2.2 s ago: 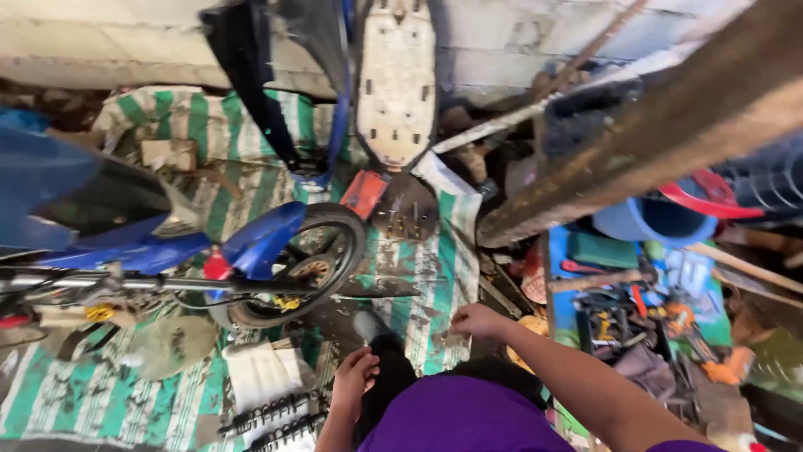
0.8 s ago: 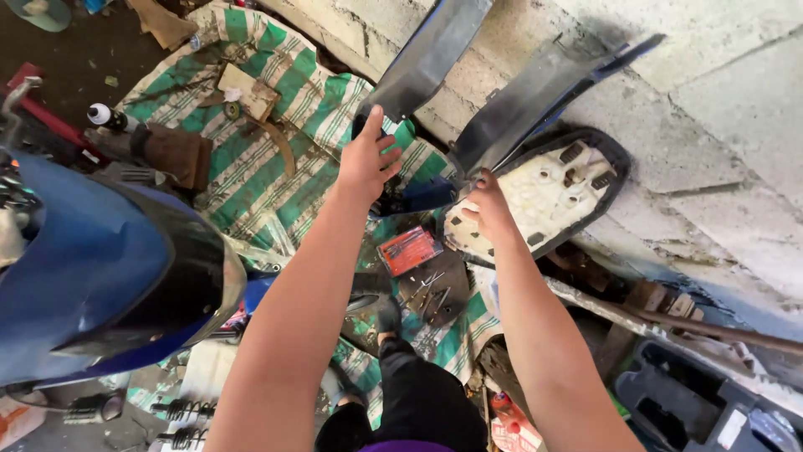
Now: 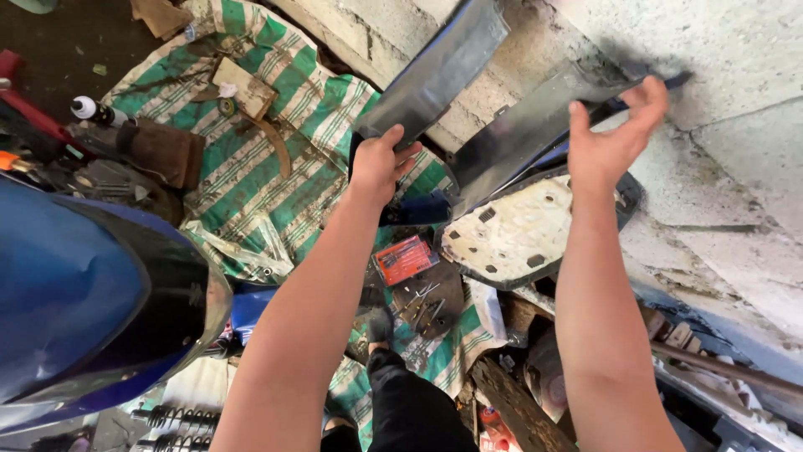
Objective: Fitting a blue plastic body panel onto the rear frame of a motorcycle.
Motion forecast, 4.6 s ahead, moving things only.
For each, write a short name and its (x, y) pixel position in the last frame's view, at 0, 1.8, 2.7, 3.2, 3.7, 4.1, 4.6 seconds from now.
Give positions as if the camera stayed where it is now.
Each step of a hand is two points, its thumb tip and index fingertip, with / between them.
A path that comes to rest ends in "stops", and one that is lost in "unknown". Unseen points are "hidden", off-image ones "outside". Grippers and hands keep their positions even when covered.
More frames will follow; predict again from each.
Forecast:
blue plastic motorcycle body panel: (483, 132) outside outside outside outside outside outside
left hand: (400, 129)/(395, 127) outside outside outside outside outside outside
right hand: (578, 101)/(651, 81) outside outside outside outside outside outside

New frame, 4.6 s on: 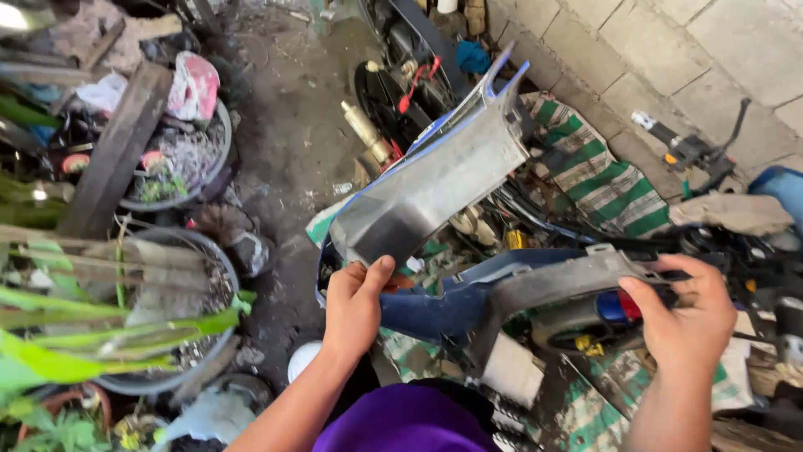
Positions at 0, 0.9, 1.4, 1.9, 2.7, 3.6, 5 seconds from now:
blue plastic motorcycle body panel: (464, 245) outside outside outside outside outside (420, 7)
left hand: (388, 258)/(409, 283) outside outside outside outside outside (609, 27)/(585, 29)
right hand: (629, 276)/(663, 259) (454, 78)/(472, 72) (424, 32)/(444, 22) (451, 95)/(460, 82) unknown

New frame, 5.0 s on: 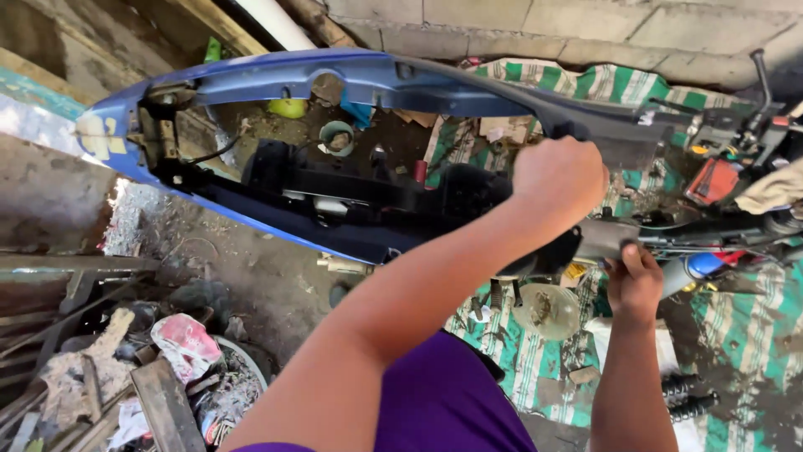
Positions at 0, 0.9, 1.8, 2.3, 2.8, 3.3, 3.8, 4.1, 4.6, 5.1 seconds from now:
blue plastic motorcycle body panel: (351, 220) (344, 223) (336, 226) (335, 228) (336, 225) (334, 235) (328, 239) (332, 235) (322, 234) (288, 231)
left hand: (596, 163)/(577, 197) (558, 162)/(563, 180) (562, 184)/(557, 201) (572, 175)/(556, 192) (568, 181)/(560, 189) (570, 176)/(561, 191) (420, 161)/(422, 155) (117, 144)/(135, 156) (122, 138)/(178, 132) (100, 156)/(149, 147)
right hand: (628, 241)/(625, 251) (634, 246)/(630, 249) (607, 276)/(606, 290) (578, 273)/(593, 288) (571, 184)/(576, 175) (569, 167)/(565, 178) (571, 182)/(576, 190) (574, 175)/(586, 188) (616, 210)/(619, 217) (629, 188)/(618, 193)

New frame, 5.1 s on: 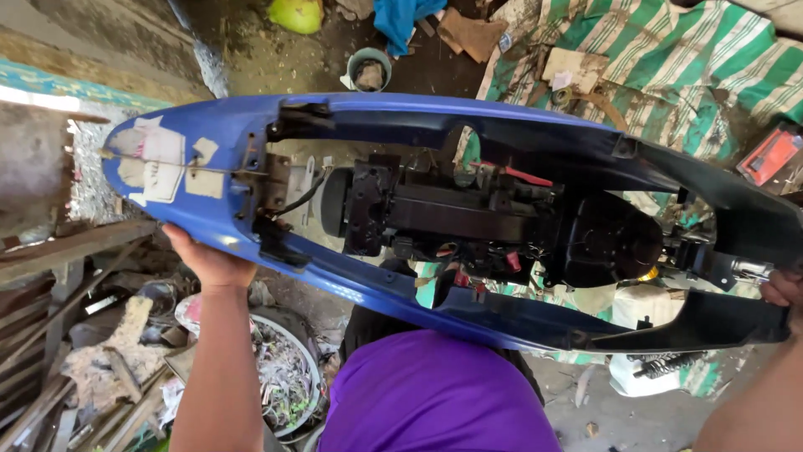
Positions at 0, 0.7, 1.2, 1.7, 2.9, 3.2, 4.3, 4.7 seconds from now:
blue plastic motorcycle body panel: (427, 301) (425, 303) (433, 304) (432, 295) (438, 278) (425, 282) (435, 271) (446, 267)
left hand: (169, 227)/(208, 174) (172, 242)/(211, 191) (174, 243)/(208, 192) (187, 241)/(214, 187) (177, 218)/(187, 143) (181, 216)/(194, 145) (230, 197)/(233, 146) (233, 217)/(237, 175)
right hand: outside outside outside outside outside/(787, 183) (749, 180)/(728, 176) (698, 188)/(687, 197) (684, 190)/(671, 198)

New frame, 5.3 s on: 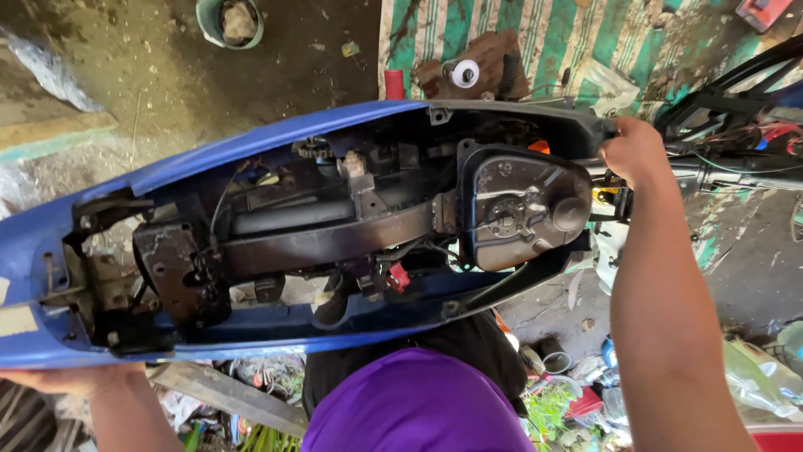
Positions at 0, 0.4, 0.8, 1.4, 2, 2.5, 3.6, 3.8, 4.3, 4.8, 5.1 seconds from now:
blue plastic motorcycle body panel: (314, 326) (314, 326) (312, 328) (314, 327) (305, 325) (300, 323) (313, 325) (315, 324) (327, 312) (346, 306) (343, 302)
left hand: (10, 362)/(23, 259) (9, 363)/(33, 262) outside/(7, 268) outside/(14, 307) outside/(19, 306) outside/(40, 296) (22, 399)/(35, 306) (17, 404)/(33, 308) (50, 379)/(77, 307) outside (249, 123)/(211, 101)
right hand: (616, 155)/(610, 148) (612, 146)/(615, 136) (614, 144)/(597, 128) (574, 124)/(598, 112) (473, 286)/(473, 300) (477, 294)/(470, 289) (510, 311)/(501, 309) (511, 313)/(503, 305) (522, 303)/(515, 291) (522, 302)/(514, 300) (525, 303)/(530, 305)

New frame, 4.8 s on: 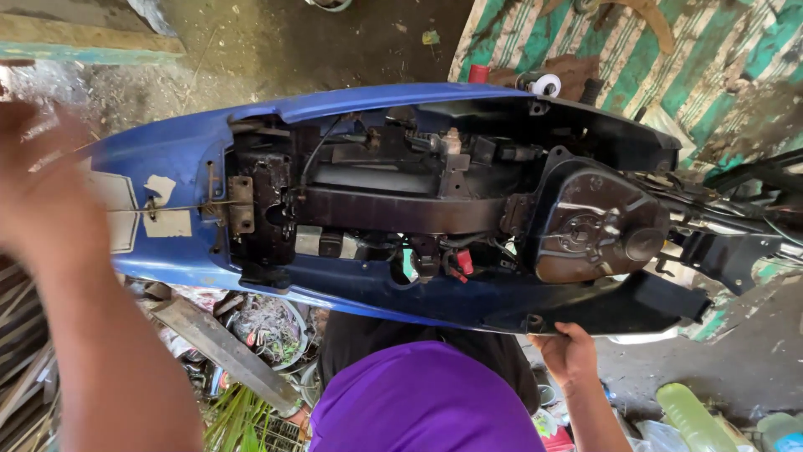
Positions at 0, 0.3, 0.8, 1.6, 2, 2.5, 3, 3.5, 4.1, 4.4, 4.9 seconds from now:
blue plastic motorcycle body panel: (376, 286) (374, 281) (373, 286) (370, 293) (368, 286) (369, 287) (367, 285) (362, 279) (370, 279) (355, 282) (361, 278)
left hand: (68, 145)/(36, 110) (390, 74)/(341, 46) (370, 122)/(389, 83) (383, 131)/(400, 84) (387, 131)/(396, 93) (426, 89)/(372, 87) (417, 87)/(383, 76) (338, 89)/(351, 65) outside/(20, 200) outside/(78, 151) outside/(98, 139)
right hand: (555, 324)/(547, 320) (558, 325)/(562, 328) (560, 341)/(557, 321) (552, 341)/(548, 323) (549, 319)/(549, 313) (547, 309)/(546, 308) (547, 305)/(542, 303) (544, 297)/(539, 299) (544, 295)/(539, 294) (544, 291)/(537, 288) (542, 286)/(535, 284)

